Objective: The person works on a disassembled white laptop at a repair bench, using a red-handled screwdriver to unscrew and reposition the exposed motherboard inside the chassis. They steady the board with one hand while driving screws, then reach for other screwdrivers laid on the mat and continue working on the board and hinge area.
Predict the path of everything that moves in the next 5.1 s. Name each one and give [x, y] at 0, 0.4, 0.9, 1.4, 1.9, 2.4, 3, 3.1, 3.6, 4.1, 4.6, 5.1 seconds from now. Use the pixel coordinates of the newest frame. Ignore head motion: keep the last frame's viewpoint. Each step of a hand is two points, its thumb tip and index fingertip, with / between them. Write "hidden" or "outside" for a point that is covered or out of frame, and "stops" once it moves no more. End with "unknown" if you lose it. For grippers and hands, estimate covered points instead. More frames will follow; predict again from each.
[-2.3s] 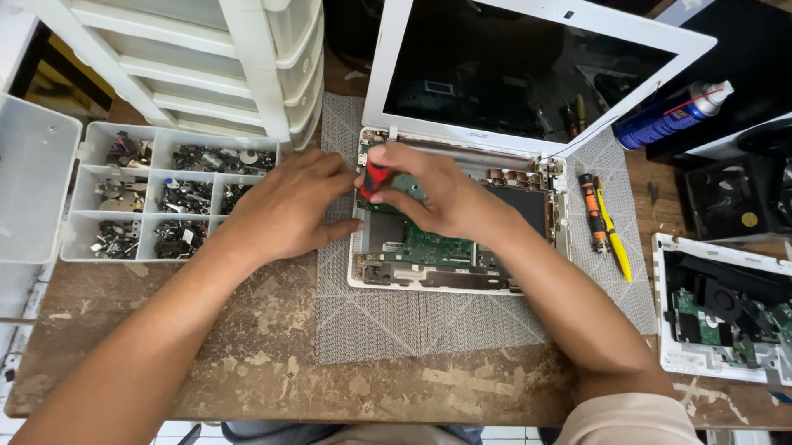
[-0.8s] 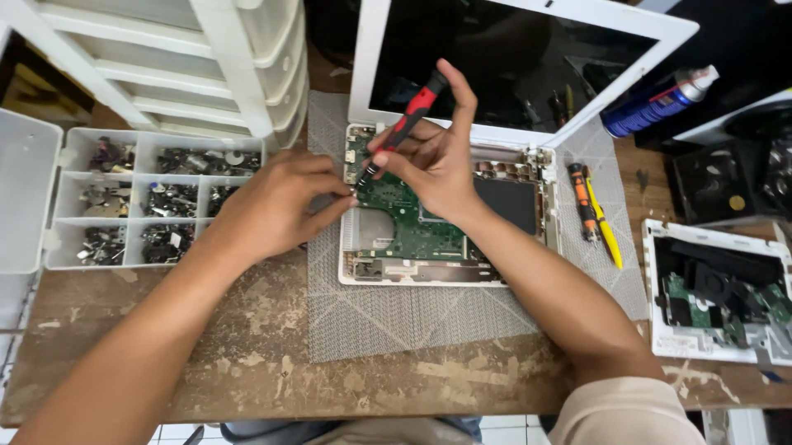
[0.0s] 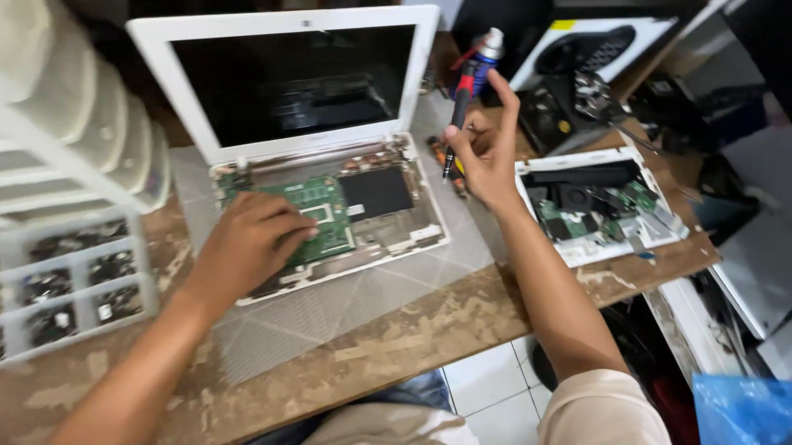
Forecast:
red and black screwdriver: [460, 106] [493, 119] [510, 106] [434, 161] [384, 178] [383, 180] [371, 172] [381, 165] [378, 190] [379, 205] [370, 205] [370, 200]
left hand: [314, 235]/[314, 229] [461, 196]/[462, 194] [454, 200]/[464, 178] [309, 208]/[307, 182] [313, 196]/[301, 182] stops
right hand: [449, 126]/[492, 76] [484, 133]/[492, 96] [496, 125]/[528, 81] [418, 185]/[464, 117] [372, 189]/[418, 128] [372, 192]/[417, 131] [358, 189]/[381, 135] [370, 181]/[393, 123] [392, 164]/[378, 209] [384, 183]/[379, 221] [370, 183]/[370, 222] [370, 173]/[366, 214]

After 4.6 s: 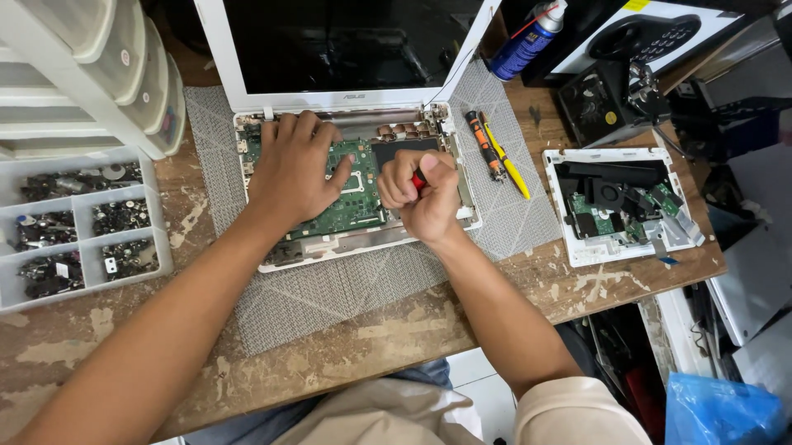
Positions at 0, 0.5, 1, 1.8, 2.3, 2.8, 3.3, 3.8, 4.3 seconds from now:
red and black screwdriver: [418, 180] [420, 175] [422, 178] [413, 187] [408, 185] [389, 192] [401, 177] stops
left hand: [347, 160]/[334, 141] [349, 160]/[333, 142] [350, 161]/[333, 144] [348, 159]/[333, 141] [376, 155]/[394, 127] [418, 173]/[426, 170] [414, 197]/[414, 181] [418, 190]/[405, 169] [414, 190]/[410, 160]
right hand: [425, 157]/[414, 199] [426, 146]/[412, 190] [432, 148]/[414, 192] [417, 167]/[418, 203] [418, 170]/[414, 201] [431, 152]/[373, 194] [375, 164]/[383, 148] [371, 183]/[368, 148] [370, 180]/[368, 152]

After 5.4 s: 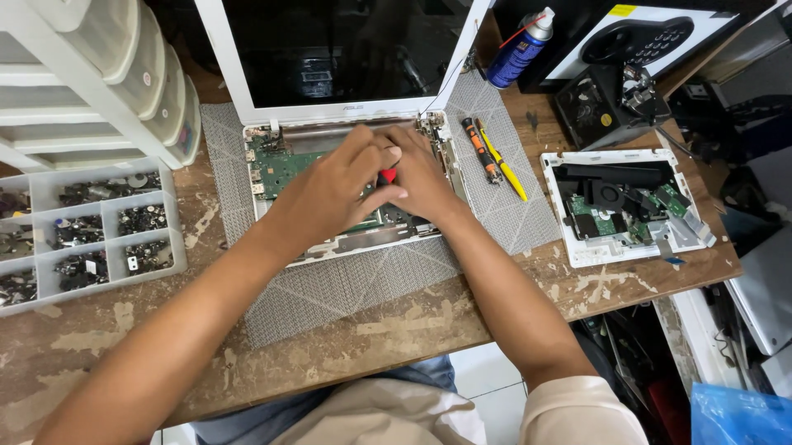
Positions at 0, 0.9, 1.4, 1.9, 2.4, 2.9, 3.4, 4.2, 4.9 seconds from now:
red and black screwdriver: [386, 178] [391, 190] [401, 193] [393, 174] [399, 178] [394, 178] [387, 173] [391, 179] [395, 179]
left hand: [402, 196]/[393, 169] [407, 201]/[407, 176] [412, 202]/[420, 186] [398, 194]/[413, 157] [400, 199]/[416, 158] [396, 197]/[398, 162] [395, 191]/[392, 157] [397, 196]/[395, 163] [399, 197]/[398, 163]

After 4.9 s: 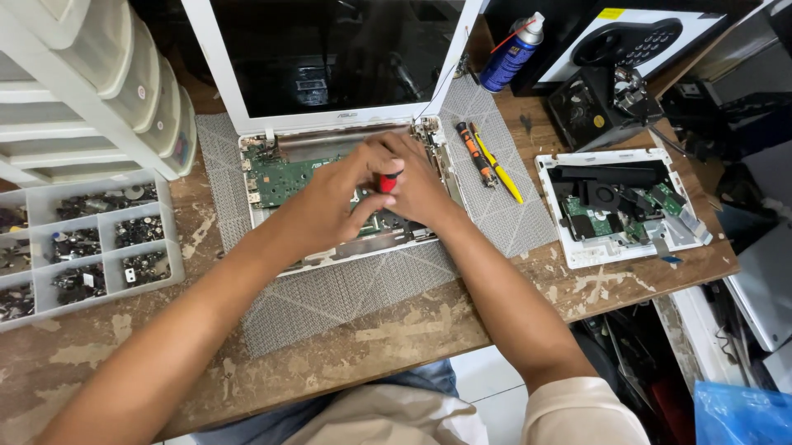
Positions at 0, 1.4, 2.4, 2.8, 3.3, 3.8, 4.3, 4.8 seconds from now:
red and black screwdriver: [387, 184] [327, 163] [328, 164] [328, 163] [326, 162] [316, 154] [324, 159] [336, 156]
left hand: [393, 202]/[391, 169] [323, 137]/[287, 107] [330, 140]/[291, 108] [328, 139]/[292, 109] [326, 139]/[291, 109] [307, 126]/[279, 110] [320, 134]/[287, 109] [335, 145]/[287, 134]
right hand: [368, 190]/[361, 158] [378, 218]/[377, 213] [373, 226]/[374, 220] [373, 226]/[374, 221] [374, 226]/[374, 221] [372, 227]/[375, 222] [377, 218]/[382, 216] [425, 192]/[424, 183]

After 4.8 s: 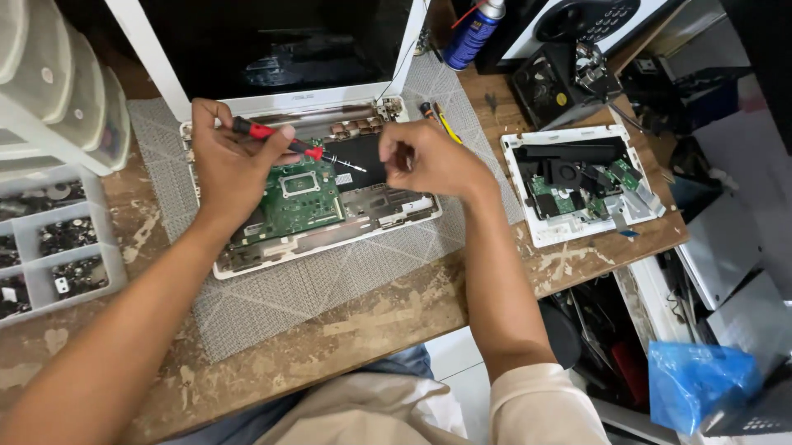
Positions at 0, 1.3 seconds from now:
red and black screwdriver: [291, 143] [404, 154]
left hand: [288, 131]/[234, 120] [401, 153]/[348, 175]
right hand: [388, 178]/[386, 169] [466, 154]/[461, 150]

